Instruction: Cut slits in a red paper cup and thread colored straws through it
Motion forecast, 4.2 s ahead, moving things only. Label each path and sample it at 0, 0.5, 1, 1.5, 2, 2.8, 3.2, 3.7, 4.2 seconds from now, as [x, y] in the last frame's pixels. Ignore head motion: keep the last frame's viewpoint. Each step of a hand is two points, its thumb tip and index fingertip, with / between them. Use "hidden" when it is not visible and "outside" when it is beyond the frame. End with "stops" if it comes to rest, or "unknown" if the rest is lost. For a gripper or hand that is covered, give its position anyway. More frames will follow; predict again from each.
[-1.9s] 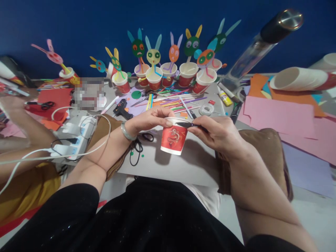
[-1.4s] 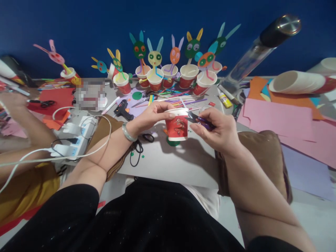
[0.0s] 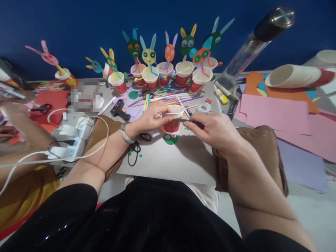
red paper cup: [173, 120] [175, 121] [175, 119] [176, 118] [177, 116] [178, 112] [178, 111] stops
small purple-handled snips: [193, 123] [194, 123] [193, 121] [191, 120] [191, 119] [188, 119] [188, 118] [188, 117] [200, 108]
left hand: [177, 119]/[171, 119] [177, 118]/[172, 119] [177, 116]/[171, 117] [176, 111]/[171, 115] [175, 110]/[169, 114] [173, 109]/[171, 113] [173, 110]/[171, 111] [172, 109]/[170, 111] [171, 104]/[167, 109]
right hand: [184, 122]/[187, 126] [185, 122]/[191, 128] [185, 120]/[189, 125] [183, 118]/[188, 123] [182, 117]/[186, 123] [181, 117]/[186, 124] [180, 117]/[185, 124] [180, 116]/[184, 124] [181, 112]/[197, 113]

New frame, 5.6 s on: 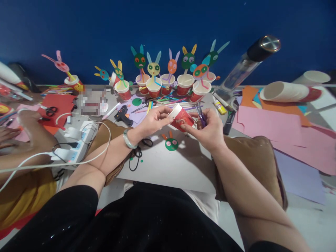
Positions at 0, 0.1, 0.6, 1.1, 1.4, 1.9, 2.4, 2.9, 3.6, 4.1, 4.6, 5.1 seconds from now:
red paper cup: [181, 118] [182, 117] [180, 113] [180, 110] [181, 111] [180, 112] [180, 113] [177, 114] [174, 116] stops
small purple-handled snips: [201, 116] [200, 116] [179, 132] [179, 130] [180, 129] [180, 128] [181, 127] [182, 127] [184, 126] stops
left hand: [176, 119]/[172, 116] [176, 119]/[174, 116] [175, 115]/[176, 111] [174, 116]/[175, 112] [174, 116]/[173, 111] [175, 116]/[176, 112] [175, 116]/[176, 112] [174, 115]/[178, 112] stops
right hand: [179, 124]/[196, 119] [182, 121]/[196, 117] [178, 120]/[175, 134] [178, 117]/[175, 131] [179, 118]/[176, 131] [179, 118]/[177, 130] [179, 118]/[178, 130] [178, 118]/[179, 129] [179, 118]/[181, 129] stops

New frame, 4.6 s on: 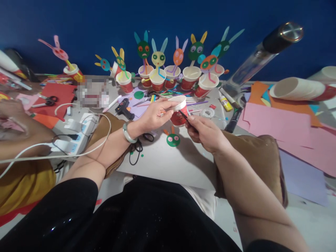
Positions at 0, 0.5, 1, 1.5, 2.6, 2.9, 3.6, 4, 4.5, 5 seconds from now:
red paper cup: [178, 111] [179, 111] [180, 112] [180, 112] [175, 133] [174, 132] [185, 112] [185, 112] [183, 109] [180, 113]
small purple-handled snips: [189, 122] [190, 123] [190, 123] [189, 123] [194, 116] [195, 117] [194, 125] [194, 125] [201, 121] [203, 120]
left hand: [175, 112]/[183, 106] [174, 112]/[185, 106] [173, 113]/[183, 108] [174, 113]/[182, 108] [184, 119]/[172, 124] [179, 108]/[172, 118] [181, 113]/[176, 112] [179, 116]/[176, 116] [181, 121]/[180, 94] [182, 125]/[180, 103]
right hand: [185, 113]/[188, 126] [184, 113]/[187, 126] [184, 114]/[188, 127] [184, 115]/[188, 127] [185, 121]/[188, 125] [185, 122]/[191, 128] [189, 125]/[188, 123] [188, 125]/[187, 124] [190, 121]/[192, 121] [191, 116]/[191, 119]

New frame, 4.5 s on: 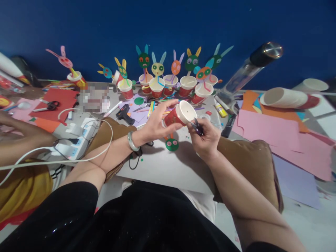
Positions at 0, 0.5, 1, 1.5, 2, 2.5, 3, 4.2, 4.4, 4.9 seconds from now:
red paper cup: [181, 115] [178, 119] [173, 116] [173, 114] [173, 116] [174, 116] [174, 117] [180, 124] [179, 124] [177, 116]
small purple-handled snips: [198, 127] [199, 125] [199, 121] [185, 132] [183, 124] [183, 122] [183, 122] [205, 114] [203, 115] [206, 116]
left hand: [179, 126]/[178, 101] [180, 130]/[178, 110] [179, 119]/[176, 108] [179, 122]/[172, 107] [179, 122]/[175, 108] [182, 124]/[181, 111] [183, 123]/[179, 108] [176, 140]/[183, 109] [175, 138]/[184, 113] [180, 126]/[179, 108]
right hand: [188, 126]/[189, 126] [188, 122]/[188, 124] [191, 121]/[187, 126] [183, 122]/[181, 135] [180, 126]/[183, 133] [182, 126]/[185, 134] [182, 125]/[184, 133] [196, 117]/[196, 125] [193, 118]/[197, 126] [191, 118]/[196, 120]

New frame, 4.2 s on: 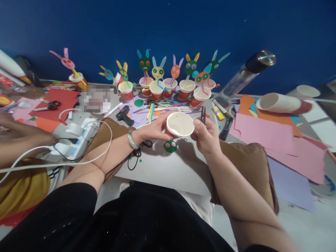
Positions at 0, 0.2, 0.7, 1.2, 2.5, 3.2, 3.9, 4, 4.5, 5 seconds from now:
red paper cup: [178, 126] [178, 126] [176, 118] [177, 118] [177, 124] [177, 128] [179, 125] [177, 128] [174, 134] [176, 138]
small purple-handled snips: [203, 116] [201, 117] [204, 118] [195, 123] [206, 122] [199, 131] [195, 129] [198, 126] [196, 128] [195, 127]
left hand: [174, 141]/[182, 111] [174, 139]/[182, 115] [179, 127]/[178, 110] [180, 127]/[177, 111] [173, 127]/[181, 114] [172, 127]/[185, 122] [176, 131]/[182, 106] [177, 134]/[185, 109] [179, 133]/[175, 125] [179, 135]/[175, 132]
right hand: [194, 119]/[194, 127] [192, 120]/[195, 128] [189, 120]/[195, 122] [176, 127]/[185, 119] [187, 125]/[189, 116] [188, 131]/[185, 127] [184, 130]/[189, 133] [184, 129]/[191, 133] [180, 128]/[187, 132] [179, 125]/[186, 131]

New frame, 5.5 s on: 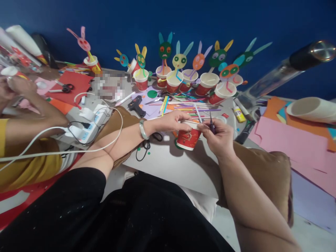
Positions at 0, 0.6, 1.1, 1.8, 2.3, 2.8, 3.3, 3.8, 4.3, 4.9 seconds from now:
small purple-handled snips: [212, 125] [212, 126] [214, 126] [217, 124] [220, 123] [214, 126] [213, 127] [212, 130] [213, 130] [218, 126]
left hand: [193, 131]/[190, 130] [197, 133]/[189, 128] [204, 136]/[192, 132] [197, 134]/[193, 130] [198, 134]/[193, 131] [194, 131]/[192, 129] [196, 131]/[191, 129] [192, 131]/[187, 130] [191, 131]/[194, 128] [195, 131]/[191, 129]
right hand: [195, 124]/[201, 130] [198, 125]/[203, 130] [198, 125]/[202, 129] [202, 123]/[206, 129] [204, 122]/[206, 129] [201, 123]/[204, 131] [198, 124]/[204, 131] [196, 126]/[203, 132] [197, 126]/[204, 133] [201, 122]/[207, 130]

